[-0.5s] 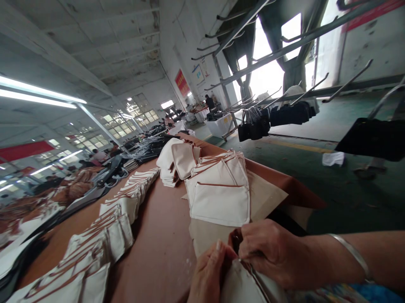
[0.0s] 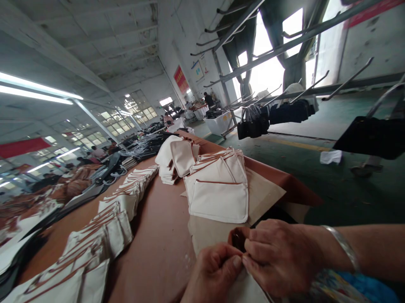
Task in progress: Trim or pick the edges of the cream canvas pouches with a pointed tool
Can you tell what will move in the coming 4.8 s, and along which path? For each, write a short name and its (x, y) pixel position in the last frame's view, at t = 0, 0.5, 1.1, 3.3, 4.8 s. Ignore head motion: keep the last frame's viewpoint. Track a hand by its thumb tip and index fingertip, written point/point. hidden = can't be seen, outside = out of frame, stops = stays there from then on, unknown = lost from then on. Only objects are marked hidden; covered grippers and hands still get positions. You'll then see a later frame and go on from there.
cream canvas pouch with brown trim: (247, 284) (256, 275) (256, 279) hidden (168, 149)
left hand: (243, 261)/(245, 266) (234, 258)/(238, 268) (235, 261)/(237, 270) unknown
right hand: (259, 283)/(253, 275) (241, 244)/(254, 263) (253, 266)/(255, 269) (143, 273)/(155, 260) unknown

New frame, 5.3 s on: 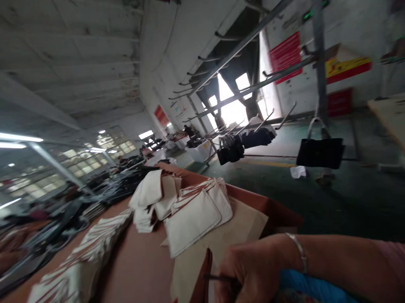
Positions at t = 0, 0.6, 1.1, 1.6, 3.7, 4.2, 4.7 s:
thin dark pointed tool: hidden outside (210, 278) (214, 281) outside outside (236, 259)

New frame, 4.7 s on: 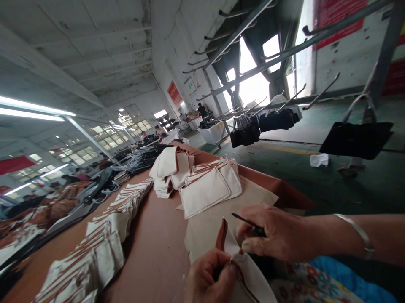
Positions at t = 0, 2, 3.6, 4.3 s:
thin dark pointed tool: (247, 221) (240, 234) (220, 243) (244, 220)
cream canvas pouch with brown trim: (246, 274) (250, 274) (243, 294) (247, 270)
right hand: (249, 254)/(247, 242) (247, 282)/(247, 274) outside/(218, 269) (248, 248)/(239, 243)

